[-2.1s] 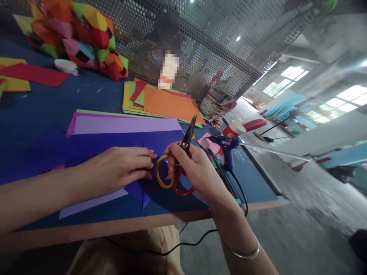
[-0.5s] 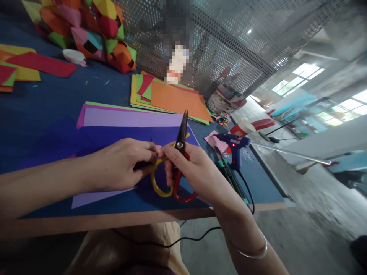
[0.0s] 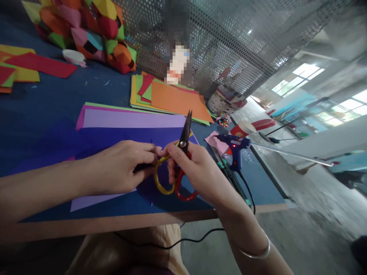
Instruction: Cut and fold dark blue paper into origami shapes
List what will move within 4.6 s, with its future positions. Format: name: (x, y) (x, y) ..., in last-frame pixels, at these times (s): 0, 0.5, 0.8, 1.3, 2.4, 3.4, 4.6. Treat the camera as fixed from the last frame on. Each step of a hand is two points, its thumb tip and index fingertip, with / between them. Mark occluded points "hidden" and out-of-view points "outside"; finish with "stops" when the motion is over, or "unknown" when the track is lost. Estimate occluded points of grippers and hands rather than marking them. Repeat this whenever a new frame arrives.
scissors with red and yellow handles: (181, 157) (179, 160) (178, 156) (196, 143) (211, 146) stops
green and black utility knife: (233, 177) (233, 177) (233, 177) (233, 177) (224, 167) (219, 192) (218, 193)
short dark blue paper piece: (147, 182) (148, 181) (150, 180) (157, 177) (149, 174) (156, 180) (172, 169)
left hand: (153, 166)/(157, 174) (152, 166)/(158, 174) (152, 167)/(158, 175) (156, 168)/(162, 171) (175, 149)/(172, 138) (168, 171)/(154, 140) (165, 155)/(160, 137)
right hand: (165, 143)/(166, 163) (162, 146)/(165, 167) (162, 145)/(162, 161) (186, 134)/(183, 143) (225, 177)/(229, 161) (222, 199)/(219, 179) (223, 201)/(216, 181)

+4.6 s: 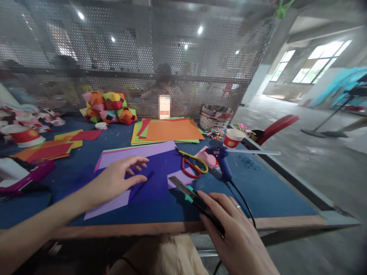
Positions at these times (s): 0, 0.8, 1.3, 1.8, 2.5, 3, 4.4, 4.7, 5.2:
green and black utility knife: (200, 205) (200, 202) (202, 205) (196, 203) (194, 197) (207, 218) (208, 235) (204, 237) (198, 238)
short dark blue paper piece: (149, 184) (149, 184) (149, 184) (150, 183) (152, 184) (160, 199) (161, 207) stops
left hand: (145, 176)/(146, 163) (89, 150)/(99, 143) (163, 148)/(163, 147) (160, 177)/(156, 169) (162, 175)/(158, 169) (171, 188)/(165, 184) (173, 200)/(189, 193) (172, 199)/(189, 194) unknown
right hand: (206, 212)/(195, 193) (204, 208)/(196, 190) (209, 212)/(200, 193) (203, 211)/(194, 193) (206, 207)/(189, 192) (234, 236)/(201, 211) (235, 271)/(195, 227) (225, 274)/(191, 229) outside/(186, 232)

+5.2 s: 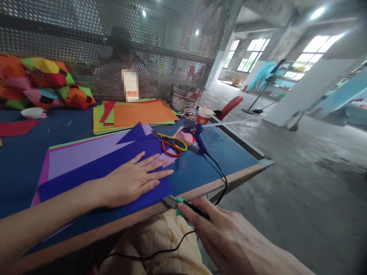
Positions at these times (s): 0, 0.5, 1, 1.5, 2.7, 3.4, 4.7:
green and black utility knife: (189, 208) (183, 212) (176, 217) (164, 221) (181, 155) stops
short dark blue paper piece: (149, 194) (149, 194) (150, 193) hidden (153, 186) outside outside
right hand: (214, 234)/(178, 207) (199, 239)/(167, 207) (192, 245)/(161, 212) (168, 269)/(147, 218) (188, 164)/(183, 146) (186, 163)/(182, 148) (184, 162)/(183, 149)

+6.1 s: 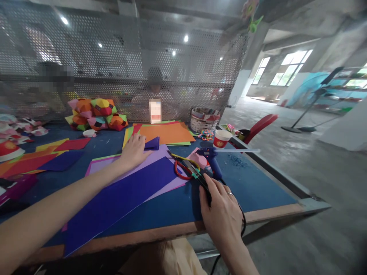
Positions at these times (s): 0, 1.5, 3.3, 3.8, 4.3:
green and black utility knife: (199, 178) (192, 176) (203, 187) stops
long dark blue paper strip: (123, 197) (131, 190) (128, 185) (127, 191) (125, 191)
left hand: (153, 152)/(146, 142) (146, 178)/(157, 172) (142, 195)/(126, 210) unknown
right hand: (205, 185)/(203, 175) (188, 192)/(174, 172) (158, 196)/(161, 203) (160, 196)/(165, 209) (161, 197)/(166, 209)

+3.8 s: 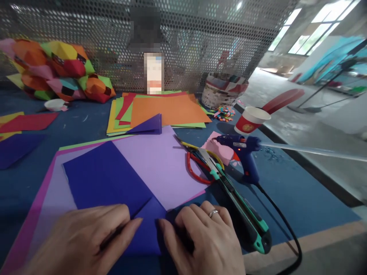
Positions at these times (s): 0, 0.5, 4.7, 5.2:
long dark blue paper strip: (118, 191) (115, 190) (109, 185) (110, 184)
right hand: (167, 215)/(176, 234) (168, 215)/(177, 235) (208, 232)/(195, 228) outside

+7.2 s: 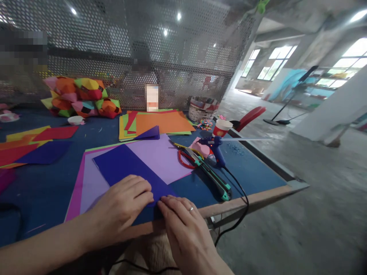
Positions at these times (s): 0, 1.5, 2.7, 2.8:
green and black utility knife: (211, 176) (211, 176) (203, 166) (200, 167)
long dark blue paper strip: (129, 172) (130, 174) (121, 175) (121, 175)
left hand: (154, 205)/(152, 204) (136, 208)/(151, 198) (152, 190)/(167, 189) (152, 190)/(165, 189)
right hand: (171, 216)/(155, 203) (158, 223)/(151, 206) (212, 180)/(206, 166) (208, 180)/(200, 165)

